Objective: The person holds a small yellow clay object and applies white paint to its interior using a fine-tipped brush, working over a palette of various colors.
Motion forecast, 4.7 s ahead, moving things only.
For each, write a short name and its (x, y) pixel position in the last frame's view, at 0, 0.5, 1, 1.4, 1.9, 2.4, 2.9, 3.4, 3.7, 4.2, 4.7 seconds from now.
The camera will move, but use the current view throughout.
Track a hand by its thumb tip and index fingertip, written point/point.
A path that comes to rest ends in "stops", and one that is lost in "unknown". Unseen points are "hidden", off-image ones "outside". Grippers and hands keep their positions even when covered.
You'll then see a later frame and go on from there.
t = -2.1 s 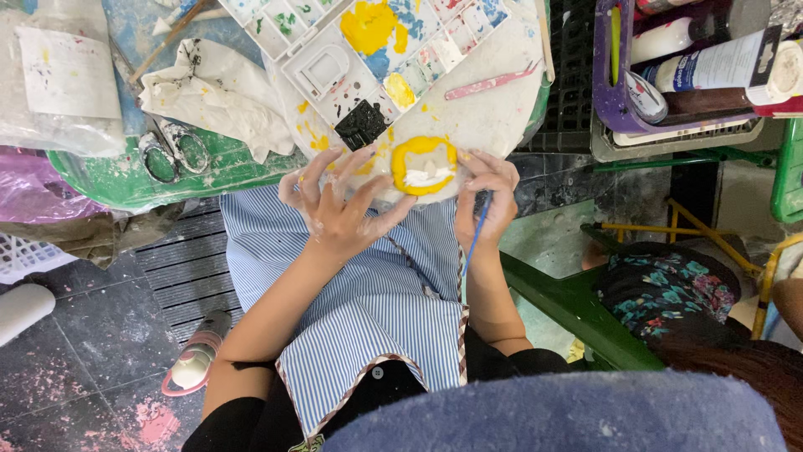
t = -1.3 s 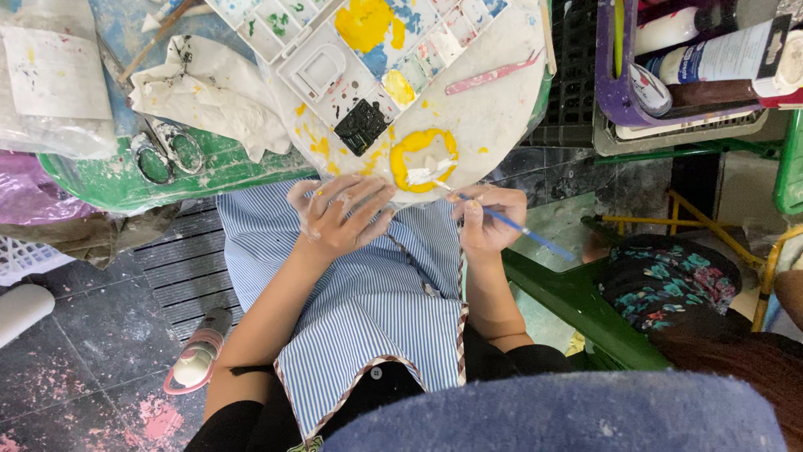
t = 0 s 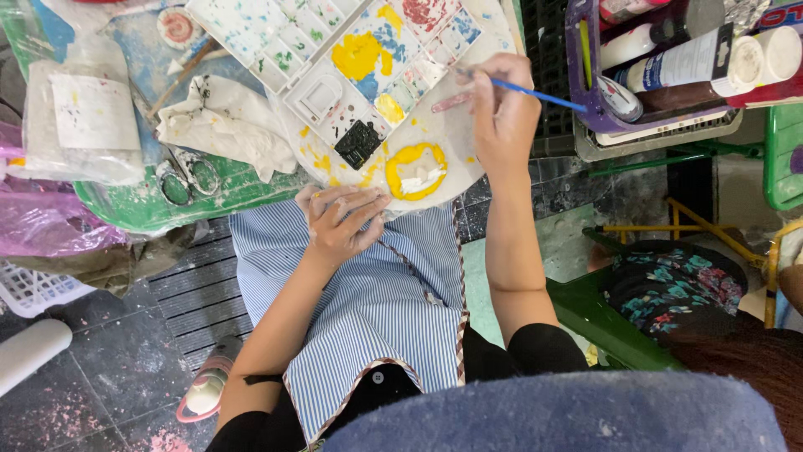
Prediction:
blue fine-tipped paintbrush: (522, 90) (538, 118) (499, 213) (510, 202) (511, 199) (508, 202) (499, 209) (497, 210) (491, 213) (497, 215) (491, 218)
right hand: (483, 78)/(484, 73) (505, 103)/(505, 96) (468, 201)/(474, 197) (478, 190)/(483, 187) (477, 186)/(482, 183) (474, 189)/(479, 186) (468, 194)/(473, 191) (467, 197)/(472, 194) (454, 199)/(461, 196) (463, 201)/(471, 198) (452, 198)/(458, 199)

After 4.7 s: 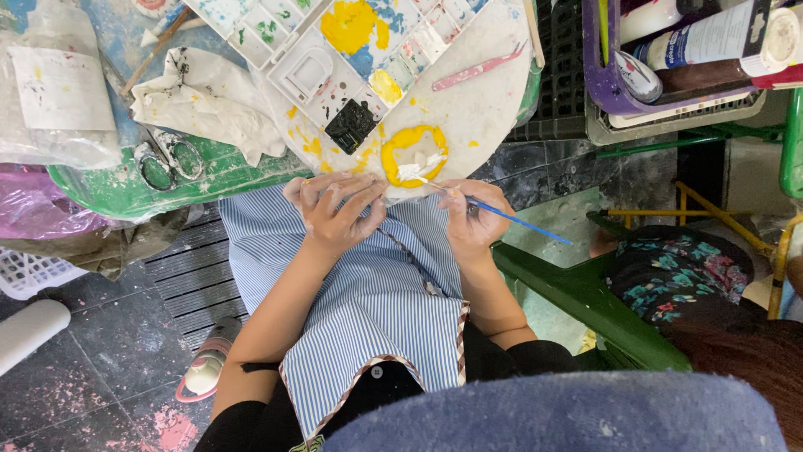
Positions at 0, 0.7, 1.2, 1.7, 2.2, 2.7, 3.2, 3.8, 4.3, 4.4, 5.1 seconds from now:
blue fine-tipped paintbrush: (496, 211) (501, 211) (507, 203) (507, 207) (502, 203) (499, 204) (484, 225) (504, 223) (517, 209) (512, 212) (496, 226)
right hand: (455, 188)/(461, 189) (458, 189)/(465, 188) (459, 185)/(466, 183) (462, 186)/(470, 185) (458, 185)/(464, 184) (453, 185)/(460, 185) (438, 198)/(450, 199) (465, 199)/(471, 199) (483, 186)/(492, 184) (479, 189)/(488, 186) (463, 192)/(468, 195)

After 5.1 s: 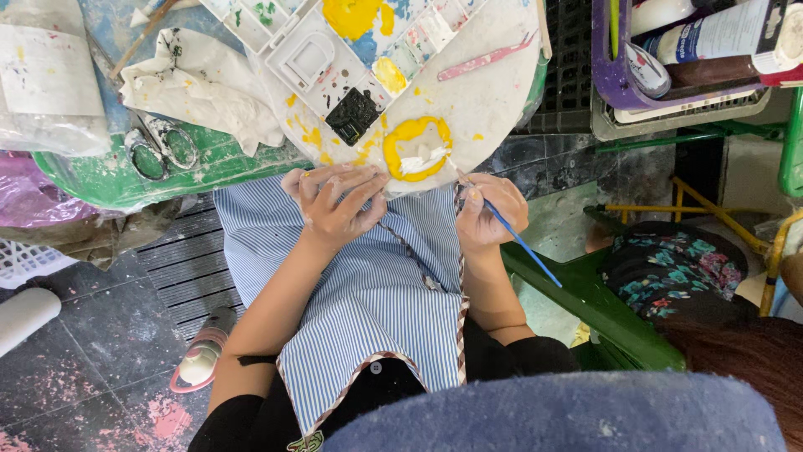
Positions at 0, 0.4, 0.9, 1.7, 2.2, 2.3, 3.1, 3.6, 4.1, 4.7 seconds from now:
blue fine-tipped paintbrush: (503, 222) (483, 233) (500, 222) (508, 216) (496, 224) (494, 227) (499, 209) (507, 183) (514, 195) (530, 200)
right hand: (470, 186)/(474, 190) (449, 198)/(464, 196) (467, 182)/(477, 185) (477, 182)/(481, 183) (458, 191)/(463, 191) (457, 196)/(464, 194) (457, 190)/(463, 185) (455, 168)/(457, 166) (467, 176)/(470, 173) (495, 175)/(501, 171)

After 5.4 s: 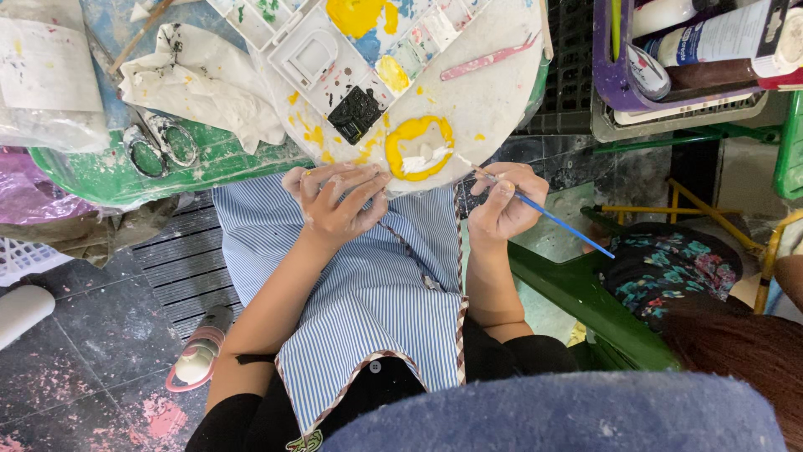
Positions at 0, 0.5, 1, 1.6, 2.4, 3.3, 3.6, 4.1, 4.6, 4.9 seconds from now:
blue fine-tipped paintbrush: (536, 207) (514, 214) (515, 215) (507, 174) (477, 173) (513, 212) (505, 227) (482, 220) stops
yellow clay piece with white center: (419, 148) (419, 148) (419, 148) (419, 148) (407, 149) (388, 155) stops
left hand: (383, 187)/(382, 180) (382, 186)/(382, 180) (383, 187)/(381, 182) (383, 186)/(380, 177) (401, 188)/(360, 144) (418, 183)/(364, 156) (418, 178)/(371, 159) (418, 180)/(359, 149) (421, 181)/(364, 152) (421, 179)/(365, 152)
right hand: (501, 182)/(506, 177) (480, 184)/(484, 181) (481, 186)/(485, 182) (487, 161)/(499, 156) (428, 167)/(469, 165) (503, 199)/(483, 172) (473, 208)/(486, 199) (443, 202)/(463, 195) (438, 197)/(458, 194) (443, 203)/(466, 196)

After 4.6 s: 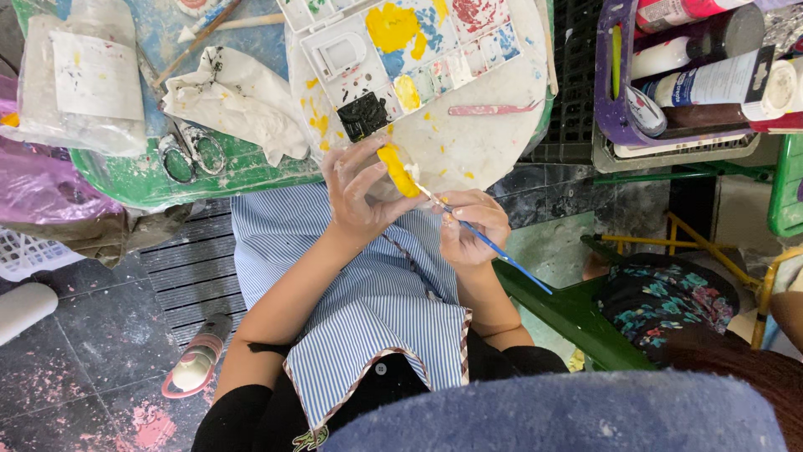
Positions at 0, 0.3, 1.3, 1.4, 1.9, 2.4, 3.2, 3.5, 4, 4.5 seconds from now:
blue fine-tipped paintbrush: (484, 239) (487, 241) (511, 223) (513, 223) (513, 207) (515, 197) (483, 191) (480, 187) (474, 186) (466, 183)
yellow clay piece with white center: (400, 171) (401, 171) (412, 185) (412, 187) (408, 187) (360, 194) (356, 169) (357, 163) stops
left hand: (428, 198)/(378, 168) (428, 196)/(379, 168) (421, 210)/(394, 182) (420, 209)/(396, 184) (410, 201)/(390, 186) (384, 230)/(330, 174) (370, 197)/(322, 151) (369, 191)/(321, 144) stops
right hand: (444, 213)/(463, 210) (449, 218)/(470, 212) (476, 208)/(493, 199) (479, 206)/(495, 198) (481, 197)/(493, 188) (485, 182)/(492, 174) (443, 184)/(449, 177) (439, 184)/(444, 177) (425, 179)/(436, 172) (418, 176)/(431, 170)

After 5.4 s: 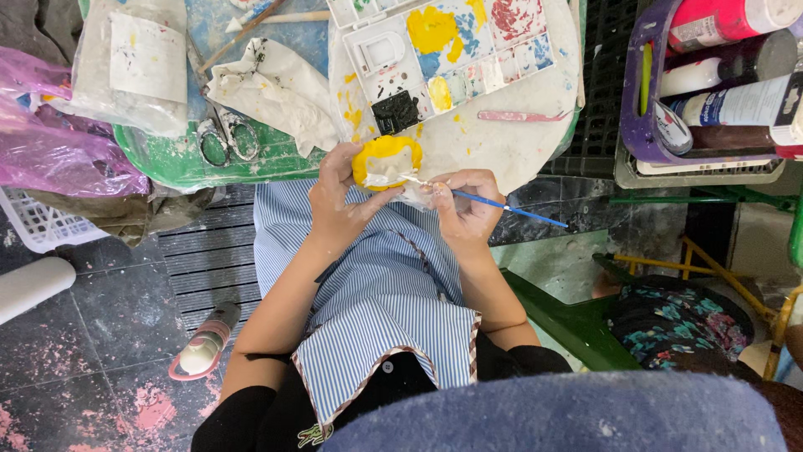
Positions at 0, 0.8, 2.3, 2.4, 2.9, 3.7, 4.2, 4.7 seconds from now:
blue fine-tipped paintbrush: (487, 201) (487, 203) (488, 200) (489, 199) (489, 199) (563, 171) (514, 144) (563, 133)
right hand: (440, 185)/(453, 182) (441, 184)/(455, 181) (439, 186)/(454, 176) (440, 185)/(456, 175) (440, 186)/(455, 177) (521, 145)/(529, 141) (476, 126)/(486, 122) (522, 107)/(524, 103)

